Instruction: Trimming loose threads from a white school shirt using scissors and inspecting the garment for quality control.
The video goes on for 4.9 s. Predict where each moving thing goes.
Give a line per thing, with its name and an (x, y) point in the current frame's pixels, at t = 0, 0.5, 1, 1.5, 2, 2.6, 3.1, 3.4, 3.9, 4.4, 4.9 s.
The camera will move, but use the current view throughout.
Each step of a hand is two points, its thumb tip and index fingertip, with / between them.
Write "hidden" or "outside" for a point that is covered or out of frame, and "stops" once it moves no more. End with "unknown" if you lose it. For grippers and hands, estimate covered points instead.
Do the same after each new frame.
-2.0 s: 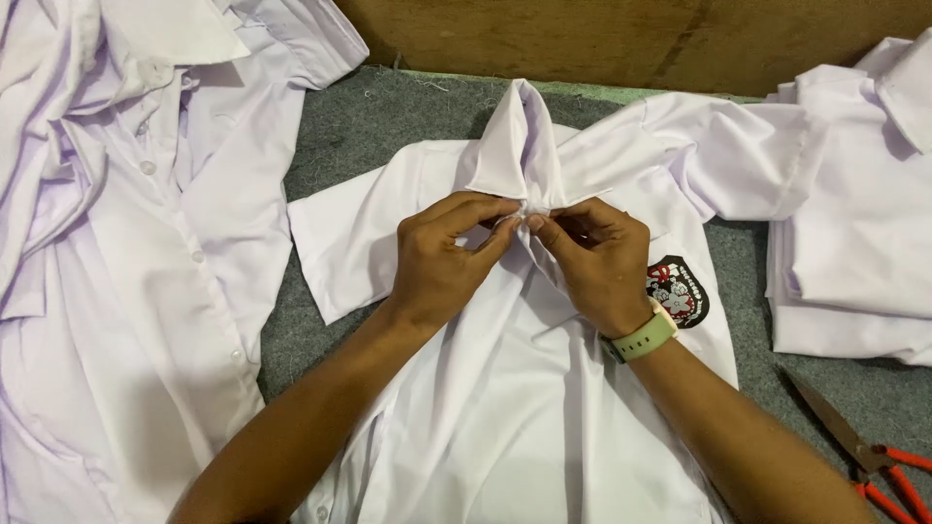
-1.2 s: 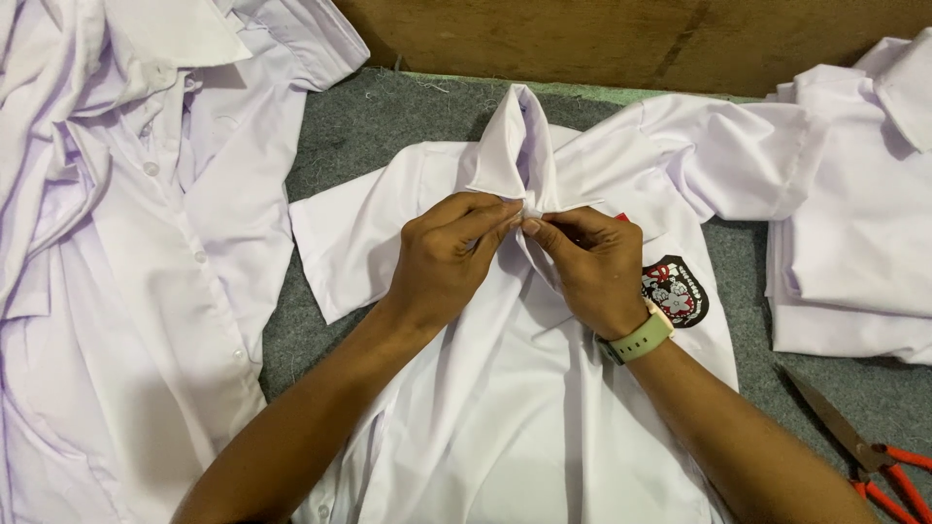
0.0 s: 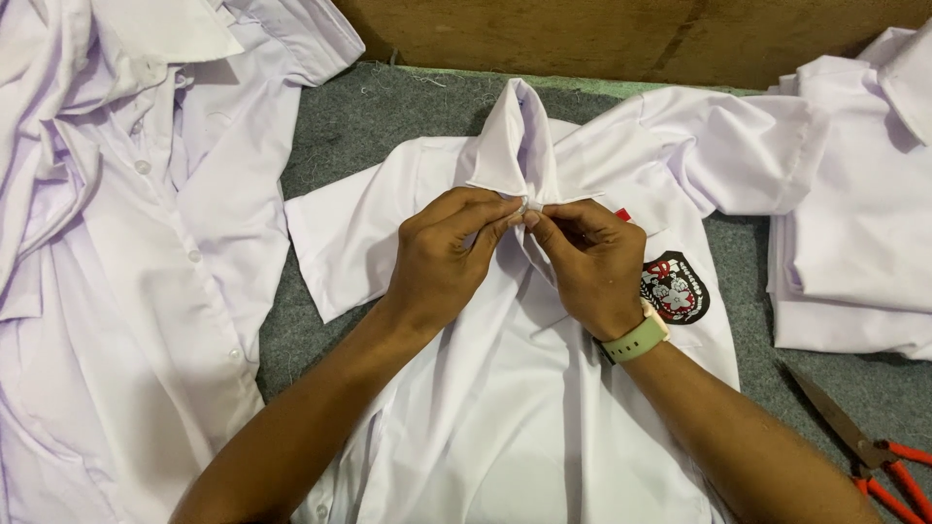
left hand: (513, 209)/(522, 201) (511, 209)/(520, 207) (512, 209)/(520, 205) (507, 216)/(520, 207) (511, 214)/(523, 207) (504, 214)/(486, 193) (520, 222)/(514, 207) (522, 222)/(520, 211) (522, 226)/(529, 224) (525, 243)/(539, 239) (516, 227)/(526, 236)
right hand: (528, 213)/(536, 213) (528, 220)/(533, 216) (532, 223)/(537, 218) (532, 231)/(525, 223) (523, 227)/(534, 220) (521, 234)/(529, 219) (531, 225)/(536, 216) (538, 221)/(538, 214) (542, 220)/(537, 221) (539, 223)/(537, 232) (530, 233)/(532, 235)

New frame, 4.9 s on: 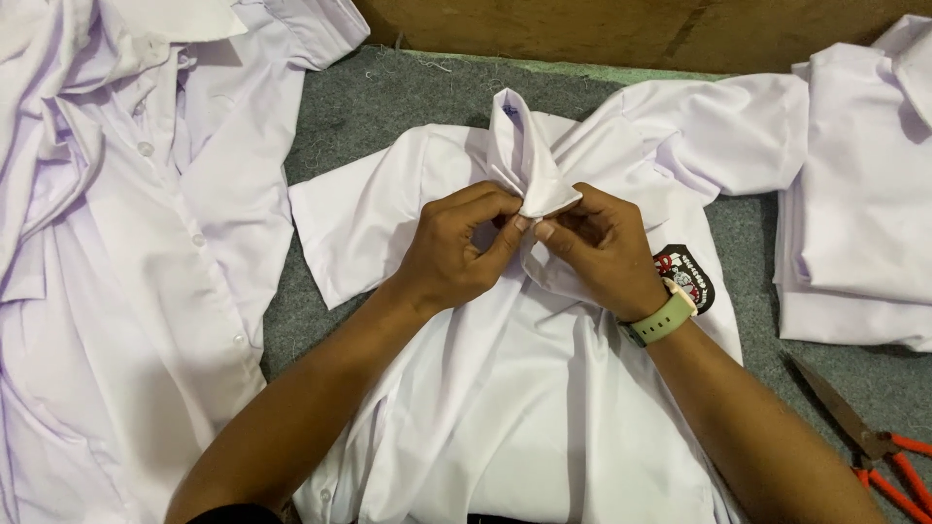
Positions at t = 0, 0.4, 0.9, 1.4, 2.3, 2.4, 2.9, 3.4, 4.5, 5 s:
right hand: (535, 220)/(537, 222) (529, 233)/(541, 225) (534, 237)/(543, 225) (531, 231)/(539, 217) (554, 202)/(547, 218) (564, 205)/(558, 216) (541, 211)/(543, 201) (540, 221)/(546, 225) (556, 219)/(559, 228) (718, 147)/(700, 161)

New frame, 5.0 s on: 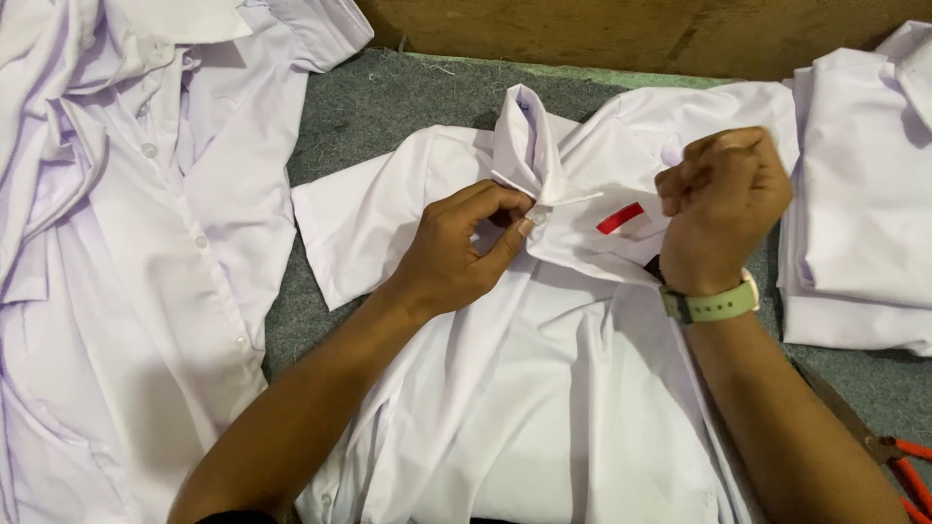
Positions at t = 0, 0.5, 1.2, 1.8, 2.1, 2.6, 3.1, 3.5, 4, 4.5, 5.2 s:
white school shirt with crest badge: (542, 310) (551, 319) (552, 322) stops
left hand: (528, 223)/(529, 216) (549, 260)/(564, 249) (527, 246)/(550, 211) (532, 288)/(535, 265) (517, 303)/(506, 281) (501, 264)/(516, 269) (506, 243)/(512, 251) (514, 279)/(508, 263) (515, 254)/(520, 254) (522, 283)/(525, 273) (537, 279)/(540, 271)
right hand: (721, 152)/(704, 165) (825, 105)/(850, 81) (575, 242)/(559, 233) (576, 269)/(561, 263) (570, 278)/(556, 271) (548, 293)/(538, 272) (556, 282)/(562, 262) (557, 279)/(548, 252) (560, 270)/(553, 250) (559, 287)/(543, 275) (570, 271)/(564, 260)

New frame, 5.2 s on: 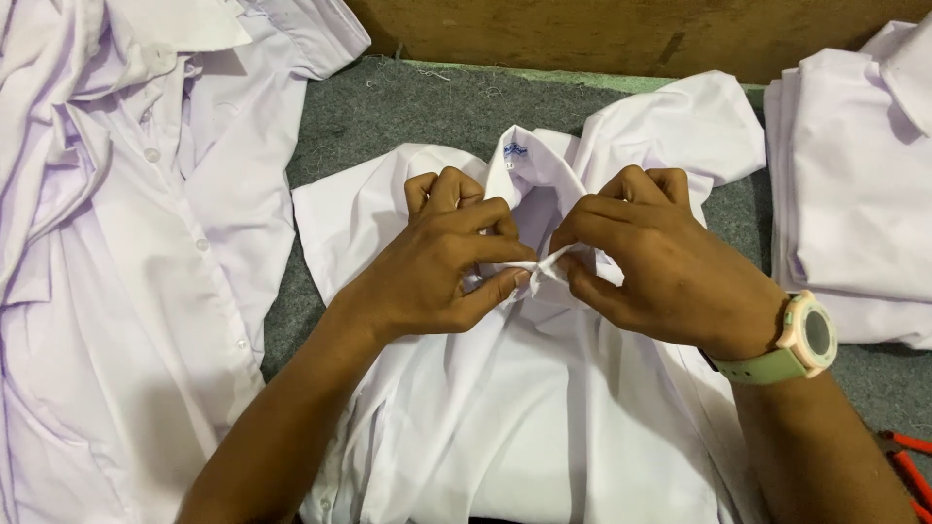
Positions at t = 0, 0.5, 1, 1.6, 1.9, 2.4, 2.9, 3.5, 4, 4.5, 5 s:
left hand: (532, 274)/(536, 268) (532, 272)/(526, 250) (526, 263)/(517, 251) (533, 268)/(506, 255) (539, 282)/(510, 276) (459, 224)/(452, 216) (498, 226)/(488, 213) (498, 233)/(481, 227) (447, 238)/(472, 221) (477, 213)/(485, 230) (466, 224)/(488, 231)
right hand: (566, 268)/(560, 256) (558, 299)/(539, 276) (565, 274)/(556, 281) (573, 284)/(543, 272) (554, 228)/(567, 181) (596, 216)/(573, 184) (540, 234)/(582, 231) (551, 219)/(596, 231) (571, 217)/(599, 227) (546, 215)/(577, 242) (571, 224)/(576, 237)

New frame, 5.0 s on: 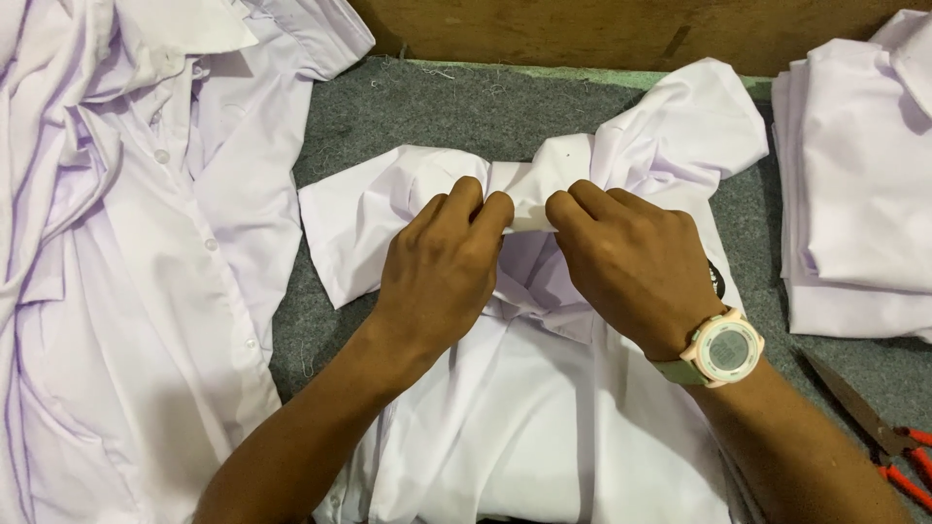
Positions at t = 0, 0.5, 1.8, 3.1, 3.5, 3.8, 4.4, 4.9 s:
left hand: (470, 221)/(492, 228) (466, 242)/(462, 229) (495, 223)/(474, 211) (485, 218)/(432, 212) (467, 220)/(426, 215) (473, 228)/(436, 214) (491, 232)/(467, 219) (491, 238)/(498, 190)
right hand: (576, 220)/(581, 233) (633, 211)/(611, 182) (584, 255)/(580, 163) (597, 214)/(647, 207) (604, 228)/(647, 224) (601, 235)/(630, 215) (569, 272)/(567, 259) (549, 283)/(554, 266)

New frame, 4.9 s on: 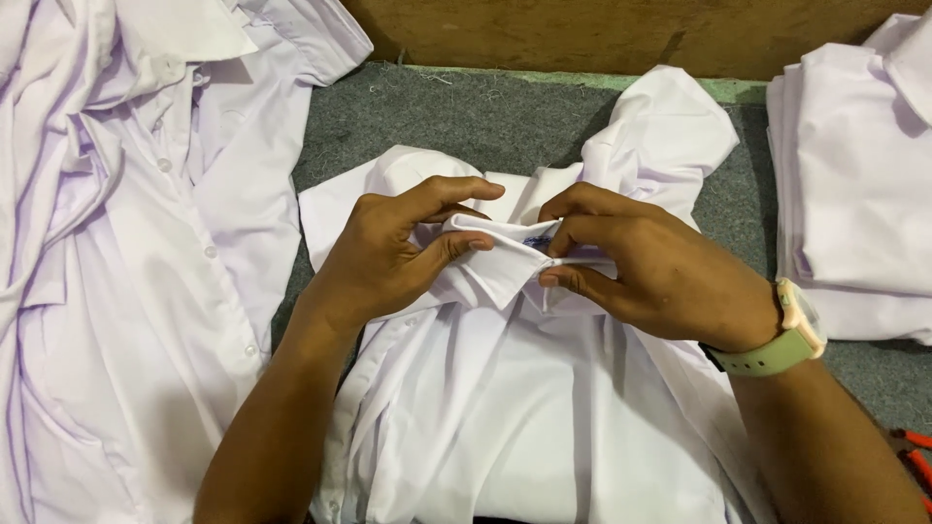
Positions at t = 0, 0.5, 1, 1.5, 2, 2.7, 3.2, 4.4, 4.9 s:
white school shirt with crest badge: (542, 322) (543, 326) (542, 323) (543, 328) (540, 324) (527, 338) stops
left hand: (487, 241)/(494, 193) (475, 235)/(502, 230) (487, 239)/(479, 195) (509, 228)/(498, 131) (496, 290)/(483, 149) (470, 195)/(463, 181) (444, 187)/(432, 191) (439, 172)/(444, 201) (363, 143)/(387, 180)
right hand: (545, 285)/(550, 269) (552, 288)/(565, 279) (564, 251)/(556, 220) (583, 232)/(542, 138) (487, 326)/(517, 189) (487, 282)/(532, 182) (485, 270)/(501, 235) (474, 291)/(515, 280) (476, 306)/(508, 294)

